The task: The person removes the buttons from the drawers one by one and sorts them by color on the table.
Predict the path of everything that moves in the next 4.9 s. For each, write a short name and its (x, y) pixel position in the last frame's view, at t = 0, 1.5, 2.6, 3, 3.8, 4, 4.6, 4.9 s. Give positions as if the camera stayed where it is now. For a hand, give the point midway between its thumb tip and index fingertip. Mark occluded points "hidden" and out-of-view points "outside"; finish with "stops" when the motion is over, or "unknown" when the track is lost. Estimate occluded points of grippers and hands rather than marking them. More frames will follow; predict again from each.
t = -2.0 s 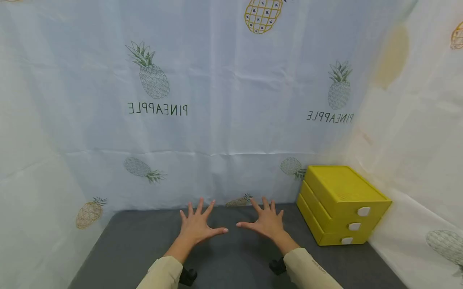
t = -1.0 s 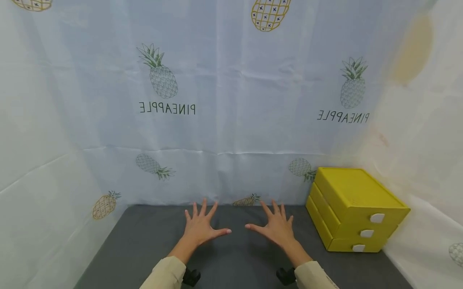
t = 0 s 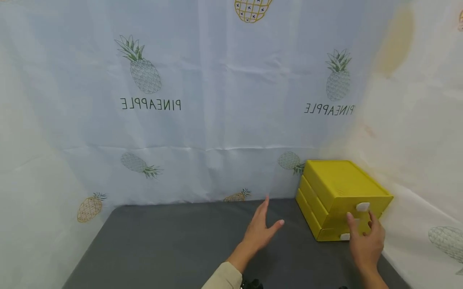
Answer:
yellow three-drawer cabinet: (341, 200) (339, 205) (269, 197) (246, 196) (228, 195) stops
yellow drawer with white handle: (360, 206) (344, 211) (271, 204) (248, 203) (229, 204) stops
left hand: (276, 209) (310, 209) (241, 206) (218, 207) (200, 207) (198, 208) (196, 185) (198, 187)
right hand: (364, 214) (368, 220) (299, 208) (274, 203) (256, 206) (254, 212) stops

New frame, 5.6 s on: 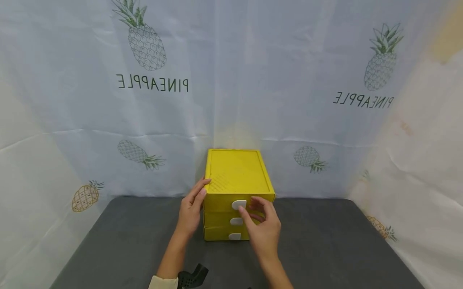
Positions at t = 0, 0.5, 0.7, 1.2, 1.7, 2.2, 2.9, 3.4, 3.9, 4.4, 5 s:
yellow three-drawer cabinet: (238, 193) (238, 193) (237, 192) (237, 188) (237, 185) (238, 183) stops
yellow drawer with white handle: (238, 204) (238, 204) (239, 205) (239, 207) (239, 212) (240, 217) (240, 224) (239, 226) stops
left hand: (206, 187) (207, 187) (206, 187) (207, 187) (208, 188) (208, 187) (206, 188) (203, 193) (204, 197) stops
right hand: (245, 204) (235, 207) (235, 209) (235, 215) (237, 224) (236, 234) (236, 248) (236, 257) (238, 257) (239, 260) (250, 255)

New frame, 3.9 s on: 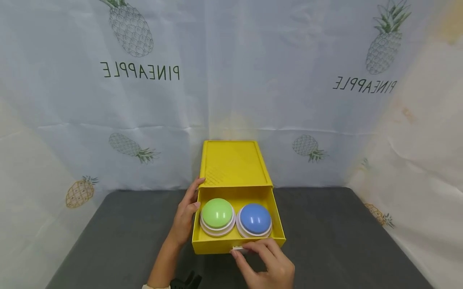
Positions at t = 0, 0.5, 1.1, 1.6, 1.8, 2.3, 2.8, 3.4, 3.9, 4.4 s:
right hand: (236, 254) (237, 256) (249, 252) (251, 208) (247, 209) (243, 211) (243, 221) (246, 227) (249, 225) (258, 226)

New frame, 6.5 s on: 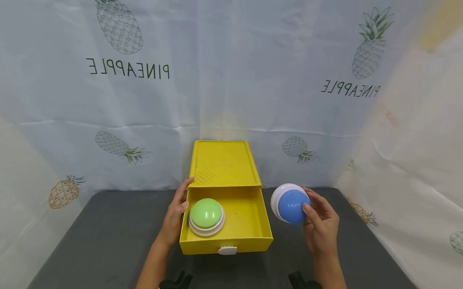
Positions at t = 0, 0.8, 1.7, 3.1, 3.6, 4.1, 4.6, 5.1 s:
blue button with white base: (291, 204) (278, 214) (278, 219) (275, 209) (274, 197) stops
right hand: (306, 201) (288, 209) (281, 217) (277, 208) (275, 197) (275, 196) (283, 201) (292, 218)

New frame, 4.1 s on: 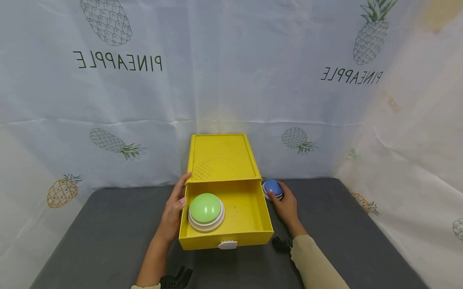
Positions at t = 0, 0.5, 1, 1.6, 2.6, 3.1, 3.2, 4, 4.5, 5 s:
green button with white base: (206, 211) (206, 211) (206, 211) (206, 211) (206, 211) (206, 212) (205, 212) (209, 215) (239, 194) (282, 187)
right hand: (275, 188) (284, 193) (293, 210) (285, 231) (228, 201) (204, 205) (203, 207) (200, 215) (234, 191) (286, 183)

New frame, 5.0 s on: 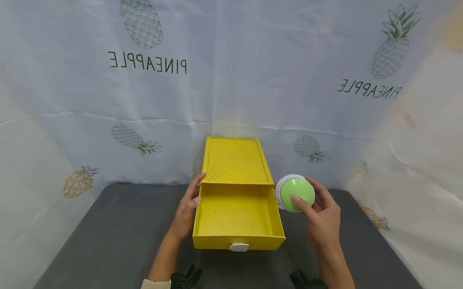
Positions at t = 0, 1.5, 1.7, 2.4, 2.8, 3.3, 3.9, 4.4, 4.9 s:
green button with white base: (295, 193) (290, 219) (291, 220) (291, 219) (289, 217) stops
right hand: (300, 189) (294, 214) (295, 215) (292, 220) (289, 218) (289, 216) (295, 208) (266, 240) (240, 251)

